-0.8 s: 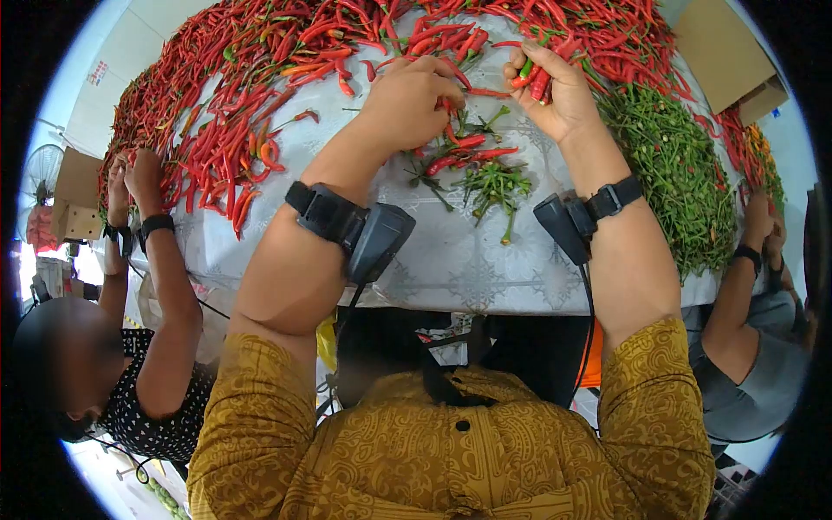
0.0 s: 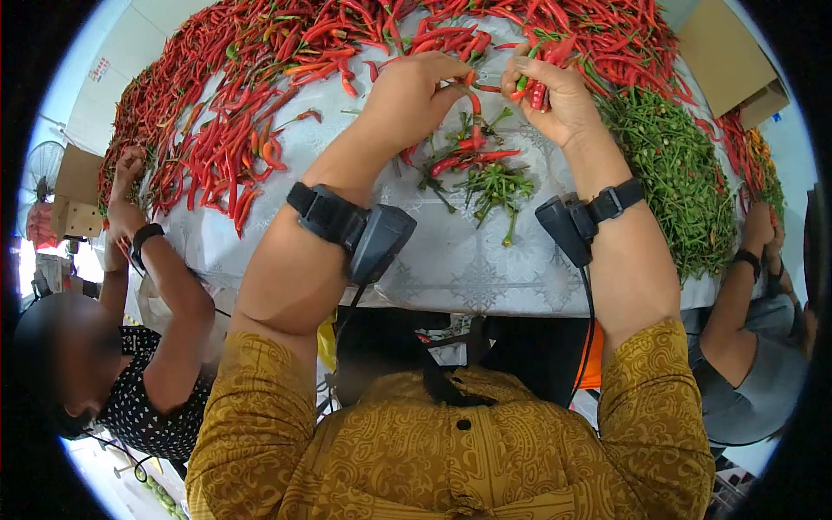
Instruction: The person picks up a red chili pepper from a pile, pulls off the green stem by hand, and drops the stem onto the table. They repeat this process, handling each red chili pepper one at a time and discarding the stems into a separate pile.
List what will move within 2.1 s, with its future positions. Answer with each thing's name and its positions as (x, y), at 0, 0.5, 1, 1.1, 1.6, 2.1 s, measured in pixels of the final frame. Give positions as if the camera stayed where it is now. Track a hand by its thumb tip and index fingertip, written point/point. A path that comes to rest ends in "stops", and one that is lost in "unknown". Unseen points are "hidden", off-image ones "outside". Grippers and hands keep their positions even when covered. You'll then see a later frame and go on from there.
long red chili: (474, 103) (480, 120) (497, 88) stops
orange chili: (468, 78) (496, 67) (488, 69) (491, 67) (503, 80) (516, 93)
left hand: (460, 93)/(469, 74) (476, 92)/(473, 76) (465, 85)/(458, 80) (463, 84)/(456, 80) (477, 97)/(476, 95) (496, 124)/(490, 125)
right hand: (524, 59)/(520, 56) (498, 80)/(491, 67) (519, 59)/(510, 50) (520, 55)/(512, 45) (516, 58)/(511, 56) (521, 58)/(516, 60)

